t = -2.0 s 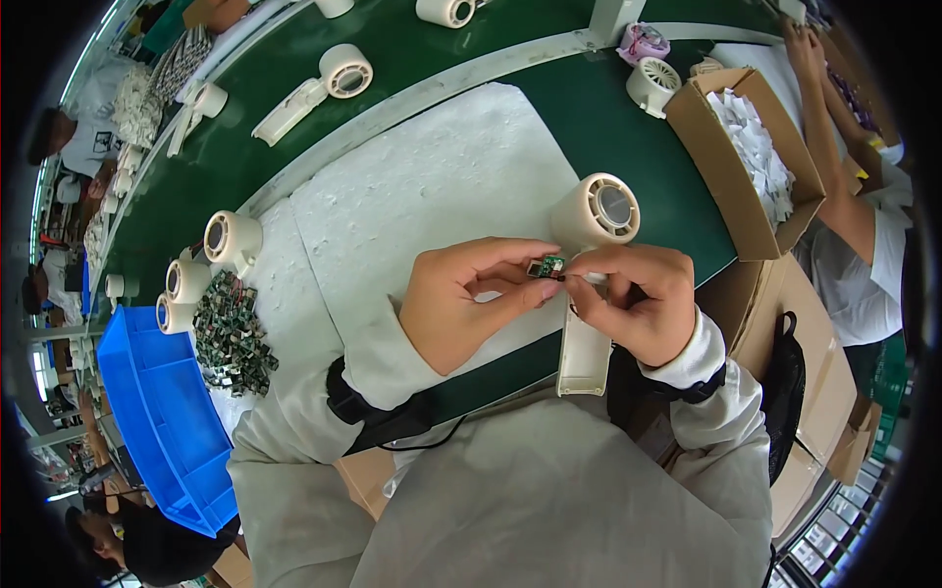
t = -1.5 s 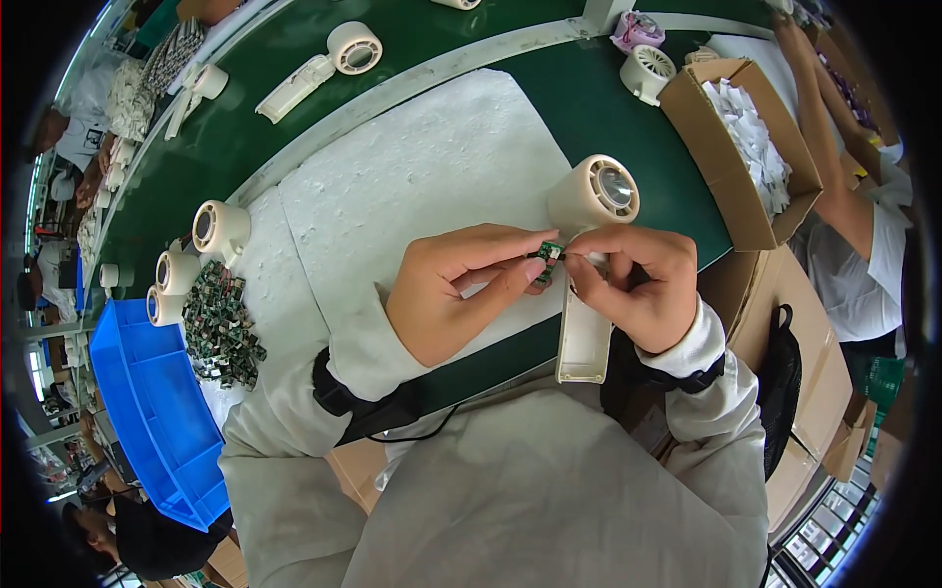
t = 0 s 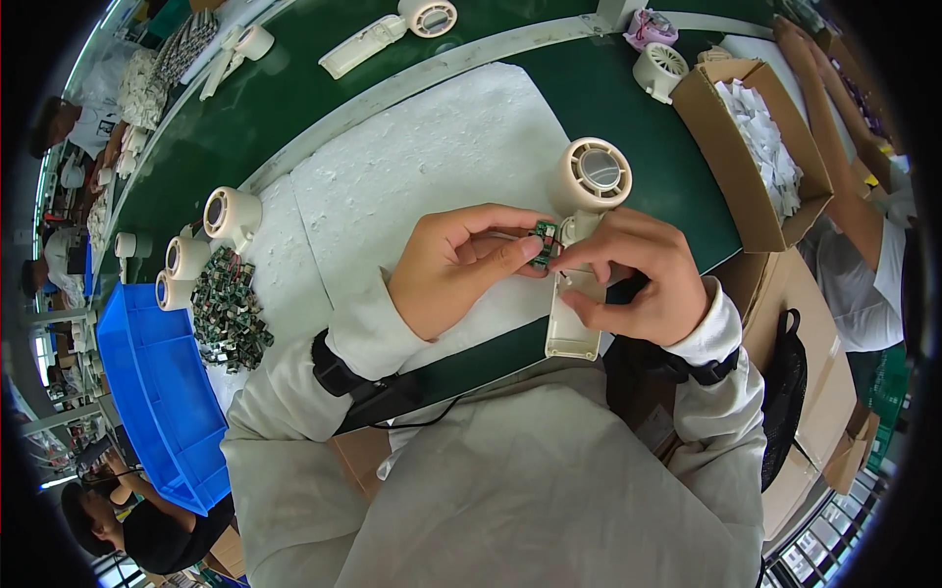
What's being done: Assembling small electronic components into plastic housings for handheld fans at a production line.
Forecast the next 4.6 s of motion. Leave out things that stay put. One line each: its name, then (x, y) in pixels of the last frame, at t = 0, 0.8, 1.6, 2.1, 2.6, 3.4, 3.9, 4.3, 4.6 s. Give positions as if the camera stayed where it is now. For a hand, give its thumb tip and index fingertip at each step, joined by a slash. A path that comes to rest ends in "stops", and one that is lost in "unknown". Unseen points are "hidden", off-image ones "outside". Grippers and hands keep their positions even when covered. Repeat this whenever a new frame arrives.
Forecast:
cream handheld fan housing: (584, 235) (589, 227) (597, 234) (622, 245) (634, 250) (645, 243) (505, 109) outside outside
small green circuit board: (543, 245) hidden (547, 237) (540, 235) (539, 234) (571, 212) (443, 107) hidden hidden
right hand: (573, 289)/(566, 266) (569, 262)/(562, 235) (580, 242)/(611, 228) (575, 254)/(612, 245) (572, 252)/(615, 246) (587, 230)/(624, 232) (596, 220)/(617, 200) (576, 241)/(593, 224) (568, 255)/(587, 239)

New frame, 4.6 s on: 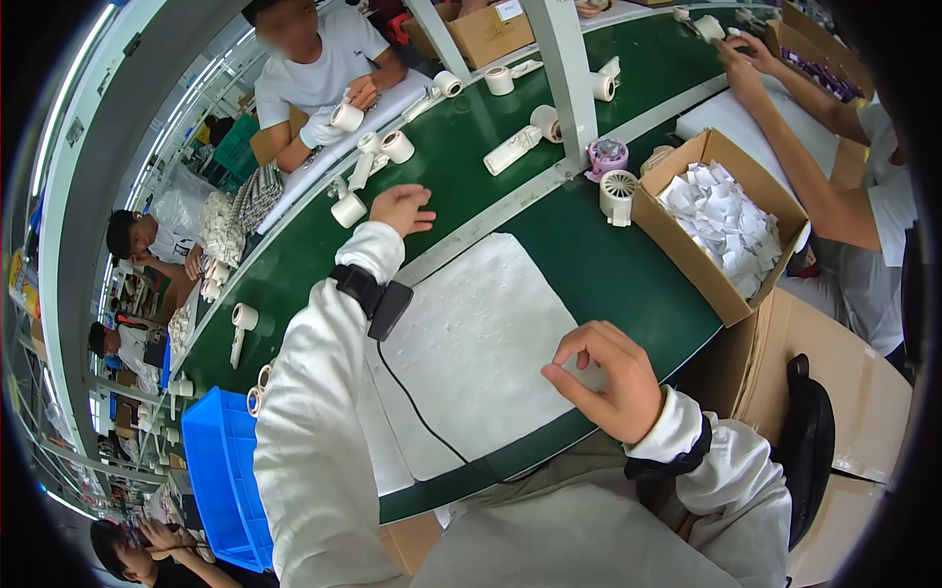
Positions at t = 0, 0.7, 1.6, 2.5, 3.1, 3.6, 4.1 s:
cream handheld fan housing: (509, 76) (509, 65) (483, 383) (464, 388) (504, 397) (512, 385) (528, 366)
left hand: (426, 192)/(422, 190) (527, 85)/(505, 76) (476, 370)/(510, 340) (476, 383)/(472, 370) (439, 405)/(431, 397) (318, 383)/(311, 377) (424, 412)/(430, 383)
right hand: (554, 377)/(564, 362) (600, 343)/(610, 326) (561, 368)/(554, 317) (507, 376)/(490, 354) (522, 390)/(517, 379) (533, 383)/(525, 374) (538, 374)/(530, 363)

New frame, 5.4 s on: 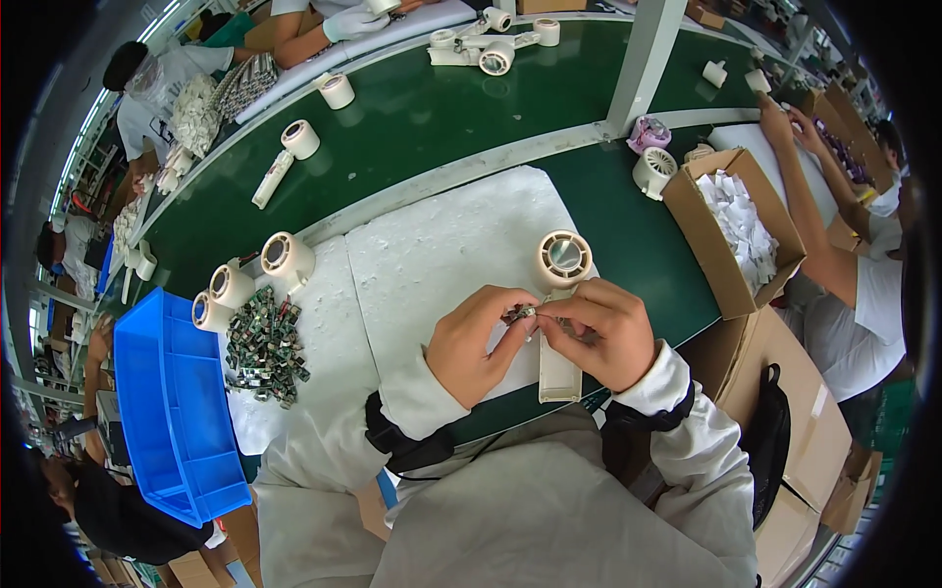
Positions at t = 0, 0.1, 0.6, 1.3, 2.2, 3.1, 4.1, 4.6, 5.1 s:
cream handheld fan housing: (561, 306) (561, 306) (572, 304) (575, 317) (573, 303) (577, 294) (515, 61) (580, 56) (580, 56)
small green circuit board: (520, 312) (519, 309) (537, 305) (545, 327) (544, 309) (554, 297) hidden hidden hidden
left hand: (524, 324)/(532, 298) (524, 323)/(530, 298) (526, 313)/(540, 280) (528, 335)/(546, 314) (533, 316)/(546, 294) (536, 316)/(554, 292) (483, 69)/(467, 35) (550, 46)/(543, 35) (562, 33)/(556, 28)
right hand: (551, 326)/(550, 314) (549, 328)/(547, 315) (559, 315)/(557, 302) (565, 330)/(561, 314) (572, 331)/(563, 315) (561, 317)/(566, 308) (564, 299)/(567, 281) (587, 297)/(590, 287) (586, 298)/(589, 280)

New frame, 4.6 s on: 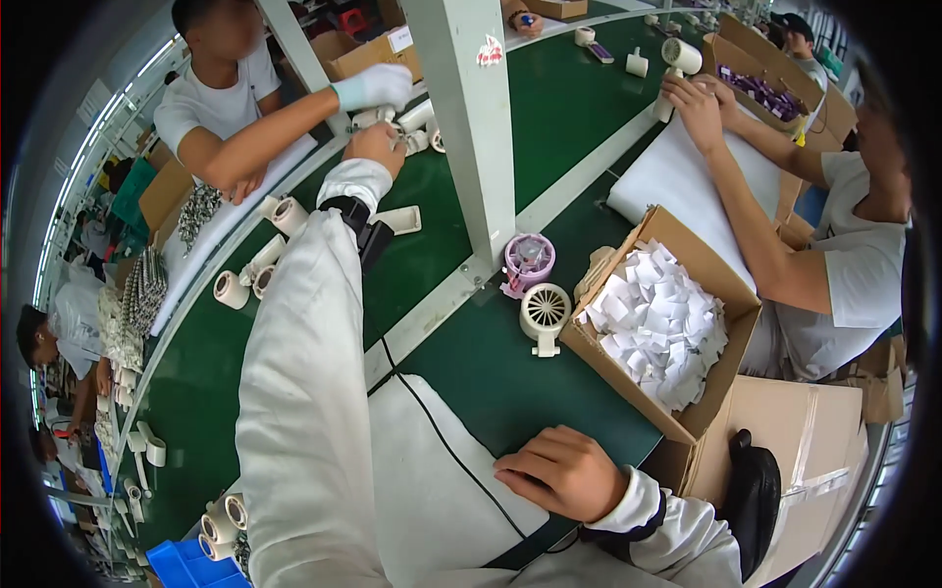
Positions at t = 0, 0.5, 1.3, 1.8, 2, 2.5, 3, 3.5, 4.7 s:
cream handheld fan housing: hidden hidden (335, 169) (348, 222) (355, 217) (238, 339) (441, 485) (454, 499) (475, 527)
left hand: (402, 150)/(392, 140) (418, 116)/(410, 112) (307, 203)/(299, 194) (354, 252)/(340, 254) (371, 242)/(356, 248) (260, 349)/(249, 353) (446, 533)/(440, 534) (436, 522)/(418, 515) (314, 554)/(301, 548)
right hand: (506, 479)/(505, 470) (506, 478)/(504, 461) (506, 468)/(506, 458) (504, 473)/(499, 463) (500, 470)/(497, 460) (506, 472)/(499, 460) (503, 487)/(492, 474) (462, 519)/(444, 507) (465, 535)/(458, 529)

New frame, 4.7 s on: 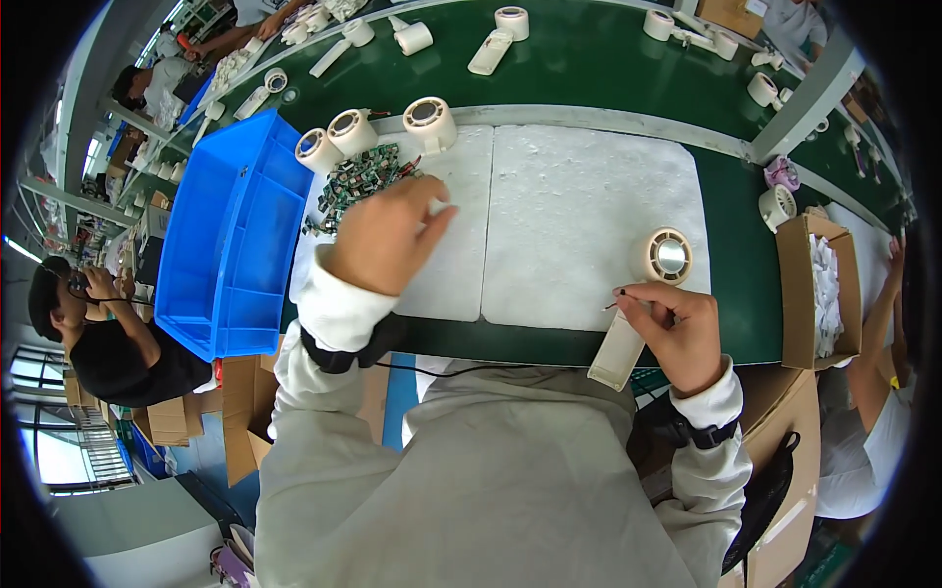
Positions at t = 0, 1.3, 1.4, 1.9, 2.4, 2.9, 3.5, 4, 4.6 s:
cream handheld fan housing: (645, 301) (670, 291) (669, 290) (672, 287) (672, 288) (674, 286) (680, 283) (679, 284) (670, 278)
small green circuit board: hidden (560, 215) (576, 216) (631, 254) (627, 217) (636, 212) (643, 271) (646, 274) (661, 257)
small green circuit board: hidden (554, 219) (566, 219) (627, 256) (618, 273) (608, 290) stops
left hand: (451, 217)/(441, 202) (538, 236)/(540, 202) (551, 237)/(555, 203) (624, 272)/(634, 242) (610, 223)/(619, 206) (614, 222)/(626, 205) (630, 274)/(646, 261) (630, 273)/(650, 260) (632, 264)/(664, 241)
right hand: (627, 305)/(625, 295) (652, 300)/(654, 291) (651, 302)/(654, 291) (654, 294)/(657, 281) (654, 299)/(657, 286) (655, 300)/(658, 287) (661, 292)/(669, 279) (661, 294)/(668, 283) (654, 282)/(661, 275)

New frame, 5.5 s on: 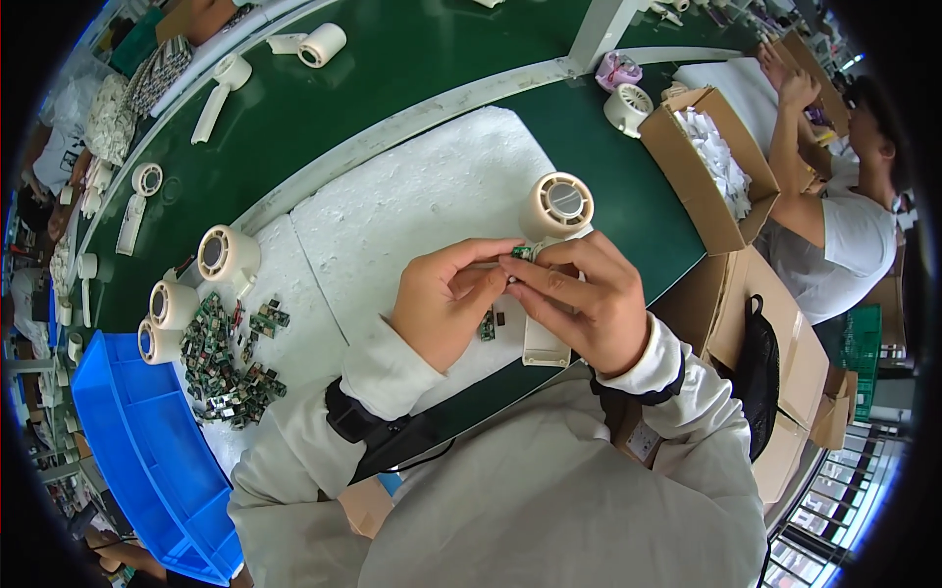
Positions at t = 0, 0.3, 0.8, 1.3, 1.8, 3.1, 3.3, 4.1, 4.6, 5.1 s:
cream handheld fan housing: (555, 257) (548, 267) (552, 256) (550, 257) (551, 257) (595, 67) (552, 8) (664, 28) stops
small green circuit board: (521, 257) (506, 275) (510, 265) (518, 264) (529, 260) hidden hidden hidden hidden hidden
cream handheld fan housing: (311, 44) (311, 44) (311, 44) (311, 44) (311, 44) (311, 44) (311, 44) outside (665, 201) (577, 237)
left hand: (502, 277)/(517, 246) (501, 283)/(510, 258) (504, 274)/(513, 249) (509, 279)/(518, 252) (505, 282)/(524, 253) (438, 53)/(441, 49) (469, 1)/outside (446, 7)/outside (609, 152)/(570, 139) (534, 260)/(509, 250)
right hand: (530, 301)/(513, 268) (540, 294)/(538, 274) (542, 283)/(539, 262) (548, 277)/(545, 259) (543, 281)/(544, 268) (548, 280)/(562, 249) (522, 312)/(528, 282) (529, 270)/(534, 240) (583, 206)/(570, 178) (551, 247)/(552, 241)

